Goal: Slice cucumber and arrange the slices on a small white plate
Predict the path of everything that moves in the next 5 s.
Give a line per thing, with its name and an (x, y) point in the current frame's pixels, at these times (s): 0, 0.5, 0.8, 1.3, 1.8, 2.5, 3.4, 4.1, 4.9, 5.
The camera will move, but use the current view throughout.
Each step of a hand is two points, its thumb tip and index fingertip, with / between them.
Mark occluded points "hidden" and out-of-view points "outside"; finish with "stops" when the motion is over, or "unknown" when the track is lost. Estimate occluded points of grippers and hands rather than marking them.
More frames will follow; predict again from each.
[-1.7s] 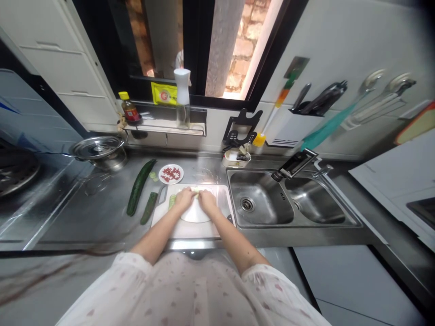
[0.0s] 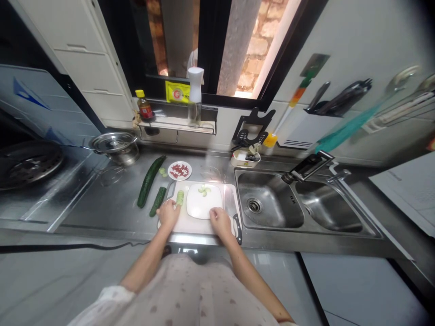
thin cucumber slice: (179, 202) (183, 201) (194, 198) (199, 196) (200, 199) (202, 195) (209, 198) (212, 202) stops
left hand: (178, 204)/(175, 204) (183, 200)/(181, 199) (193, 197)/(190, 196) (198, 197)/(197, 195) (200, 195)/(201, 196) (203, 199)/(200, 190) (210, 202)/(208, 194) (210, 205)/(211, 199) stops
right hand: (213, 212)/(210, 214) (211, 208)/(208, 209) (206, 200)/(204, 198) (203, 197)/(200, 200) (205, 198)/(202, 199) (206, 199)/(204, 201) (213, 202)/(211, 205) (216, 207)/(215, 208) (215, 210)/(215, 211) (215, 211)/(215, 211)

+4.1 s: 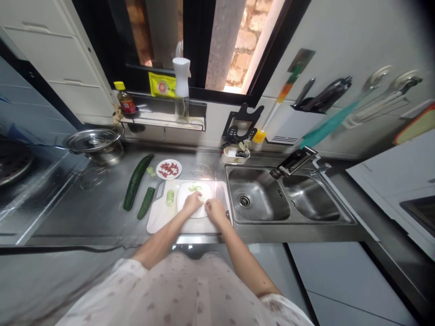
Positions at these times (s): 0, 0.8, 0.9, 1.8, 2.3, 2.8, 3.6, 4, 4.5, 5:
left hand: (201, 203)/(202, 197) (201, 203)/(202, 199) (201, 203)/(202, 199) (202, 197)/(202, 193) (203, 196)/(203, 193) (203, 196)/(203, 193) (203, 196)/(203, 193) (203, 195)/(203, 192) (200, 204)/(201, 202) (170, 206)/(170, 204)

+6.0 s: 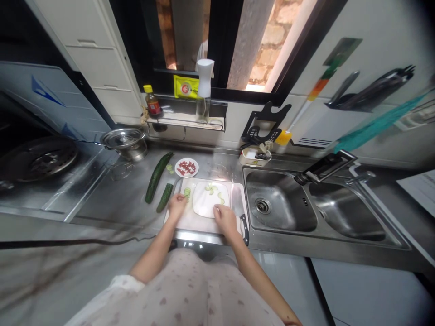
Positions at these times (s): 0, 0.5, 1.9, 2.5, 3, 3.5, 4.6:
thin cucumber slice: (186, 197) hidden (206, 192) (204, 191) (209, 191) (216, 191) (221, 196)
right hand: (216, 208)/(213, 208) (209, 195)/(207, 190) (208, 195)/(207, 198) (208, 195)/(208, 198) (212, 193)/(213, 197) (222, 191)/(221, 193) (224, 196)/(224, 197)

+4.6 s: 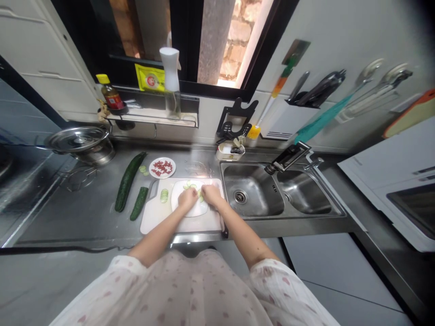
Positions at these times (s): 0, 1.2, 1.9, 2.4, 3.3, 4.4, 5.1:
left hand: (196, 195)/(196, 196) (197, 199)/(200, 198) (197, 200)/(200, 198) (197, 200)/(200, 198) (197, 200)/(200, 199) (196, 202)/(200, 200) (186, 210)/(189, 207)

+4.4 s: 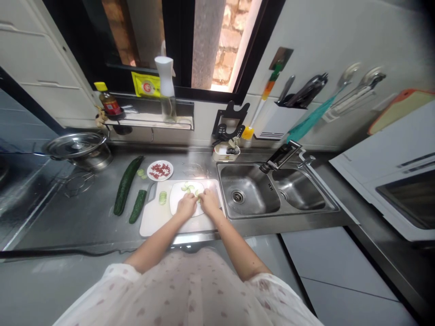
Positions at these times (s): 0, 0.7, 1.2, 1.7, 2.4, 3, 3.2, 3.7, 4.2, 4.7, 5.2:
thin cucumber slice: hidden hidden (162, 200) (163, 198) (170, 196) (179, 193) (180, 192) (182, 189) (182, 189) (186, 190) (186, 190)
left hand: (195, 202)/(198, 200) (184, 210)/(188, 208) (158, 204)/(157, 200) (162, 200)/(159, 200) unknown
right hand: (202, 198)/(200, 199) (204, 198)/(201, 196) (203, 202)/(199, 201) (203, 204)/(199, 202) (194, 199)/(190, 197) (182, 193)/(179, 194) (184, 191)/(182, 193) (186, 194)/(183, 195) (186, 193)/(185, 196) (190, 194)/(189, 198) (190, 196)/(190, 199)

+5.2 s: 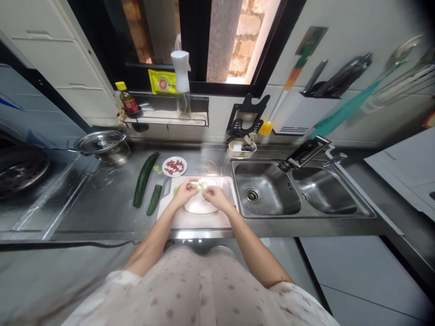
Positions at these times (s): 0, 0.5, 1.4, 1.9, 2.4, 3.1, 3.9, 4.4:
thin cucumber slice: (200, 187) (202, 194) (200, 200) stops
left hand: (199, 189)/(198, 181) (198, 197)/(200, 189) (196, 201)/(200, 196) (196, 202)/(198, 200) stops
right hand: (204, 193)/(203, 196) (205, 201)/(204, 201) (203, 204)/(202, 206) stops

